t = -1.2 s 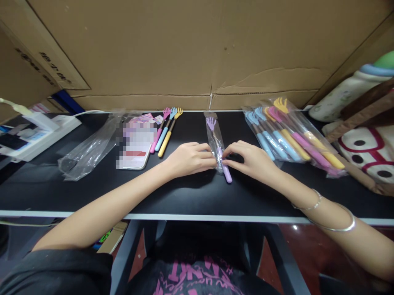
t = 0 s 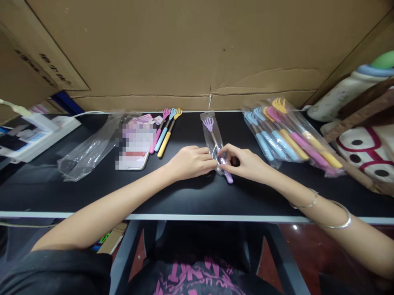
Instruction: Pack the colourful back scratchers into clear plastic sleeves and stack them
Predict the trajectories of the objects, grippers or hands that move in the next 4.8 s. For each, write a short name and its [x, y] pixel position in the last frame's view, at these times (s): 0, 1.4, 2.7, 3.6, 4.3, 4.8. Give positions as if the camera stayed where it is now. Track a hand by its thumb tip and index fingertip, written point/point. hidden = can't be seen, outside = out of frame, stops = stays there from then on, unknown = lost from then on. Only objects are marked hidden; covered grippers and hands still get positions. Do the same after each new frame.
purple back scratcher in clear sleeve: [217, 147] [218, 143] [335, 110] [313, 134] [318, 141] [318, 141]
left hand: [216, 165]/[210, 166] [212, 166]/[218, 166] stops
right hand: [220, 166]/[219, 159] [241, 155]/[235, 145] [350, 136]/[352, 121] [314, 151]/[315, 141] [332, 145]/[324, 142] [251, 149]/[241, 148]

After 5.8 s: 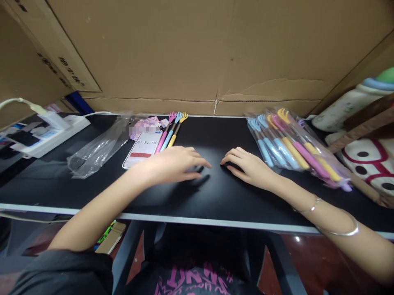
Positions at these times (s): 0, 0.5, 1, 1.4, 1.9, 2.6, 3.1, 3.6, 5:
clear plastic sleeve: hidden hidden hidden [92, 142] [226, 100] [237, 146] [232, 149] [205, 145] [213, 146]
left hand: [200, 174]/[209, 167] [97, 153]/[97, 146] unknown
right hand: [227, 165]/[222, 166] [228, 166]/[221, 166] [228, 166]/[220, 164] [228, 167]/[220, 164] [233, 155]/[225, 156] [239, 147]/[237, 138] [238, 148]/[236, 140] [222, 178]/[225, 172] [226, 177]/[217, 177]

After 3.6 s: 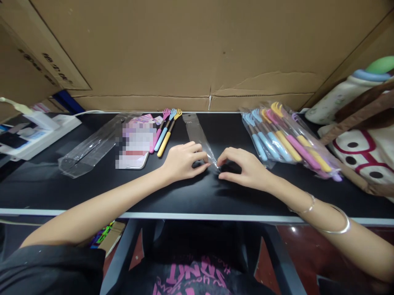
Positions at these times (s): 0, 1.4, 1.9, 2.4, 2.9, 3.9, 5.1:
clear plastic sleeve: [199, 141] [208, 141] [207, 141] [210, 143] [210, 143] [211, 144] [214, 155]
left hand: [209, 163]/[205, 162] [206, 161]/[208, 158] [203, 153]/[208, 145] [208, 133]/[207, 122] [214, 127]/[211, 119] [217, 128]/[214, 118] [208, 161]/[221, 157]
right hand: [217, 173]/[220, 167] [221, 171]/[212, 172] [221, 171]/[213, 173] [223, 169]/[213, 173] [225, 168]/[213, 171] [223, 167]/[213, 169] [198, 141]/[194, 144]

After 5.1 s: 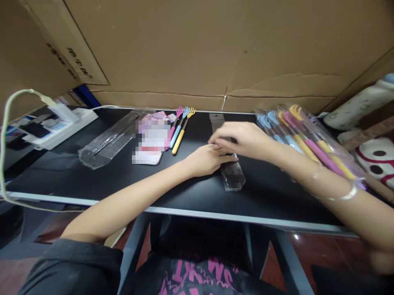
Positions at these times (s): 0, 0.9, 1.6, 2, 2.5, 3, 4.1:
clear plastic sleeve: [227, 156] [226, 154] [227, 154] [231, 161] [218, 153] stops
yellow back scratcher: [183, 129] [201, 127] [220, 119] [263, 114] [249, 127] [235, 139] [249, 126]
left hand: [222, 162]/[235, 158] [223, 162]/[236, 159] [225, 164]/[238, 163] [229, 171]/[239, 172] [221, 154]/[226, 152] [212, 141]/[208, 138] [229, 177]/[238, 167]
right hand: [215, 141]/[209, 144] [197, 132]/[196, 131] [219, 121]/[216, 113] [256, 120]/[263, 111] [255, 136]/[251, 127] [247, 142]/[242, 138] [257, 133]/[255, 132]

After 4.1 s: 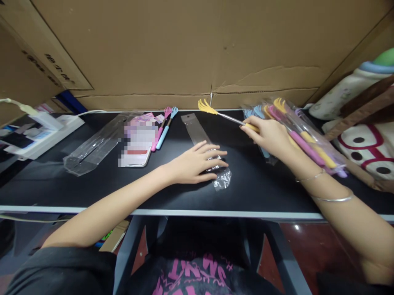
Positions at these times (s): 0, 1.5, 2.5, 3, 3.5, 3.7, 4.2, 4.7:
clear plastic sleeve: [206, 148] [199, 139] [196, 134] [195, 127] [188, 124] [182, 119] [172, 120] [175, 125]
yellow back scratcher: [235, 121] [238, 117] [234, 120] [237, 152] [238, 154] [237, 152] [237, 145] [237, 139]
left hand: [216, 173]/[226, 163] [214, 162]/[217, 162] [210, 148]/[205, 151] [204, 137]/[201, 142] [211, 136]/[204, 141] [215, 138]/[209, 141] [213, 140]/[216, 132] [202, 142]/[211, 130]
right hand: [242, 127]/[242, 126] [242, 128]/[242, 127] [242, 129]/[243, 129] [246, 157]/[249, 158] [246, 160]/[249, 162] [246, 161]/[248, 162] [246, 154]/[247, 152] [245, 147]/[247, 148]

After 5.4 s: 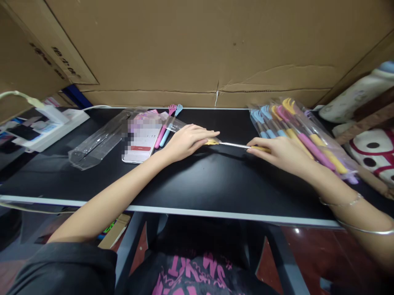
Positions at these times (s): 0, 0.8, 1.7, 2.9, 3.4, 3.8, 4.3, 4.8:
clear plastic sleeve: [180, 129] [179, 132] [179, 132] [179, 134] [183, 131] [188, 128] [189, 128] [193, 136]
yellow back scratcher: [239, 146] [245, 144] [244, 146] [237, 147] [237, 142] [244, 135] [231, 131] [229, 138]
left hand: [208, 140]/[218, 133] [199, 142]/[216, 135] [202, 143]/[216, 135] [202, 145]/[215, 138] [206, 152]/[219, 131] [193, 137]/[202, 119] [196, 136]/[206, 121] [200, 145]/[212, 128]
right hand: [247, 150]/[249, 152] [256, 146]/[260, 152] [254, 148]/[257, 152] [246, 149]/[248, 151] [243, 145]/[245, 145] [253, 140]/[253, 140] [242, 133]/[243, 133] [238, 140]/[239, 140]

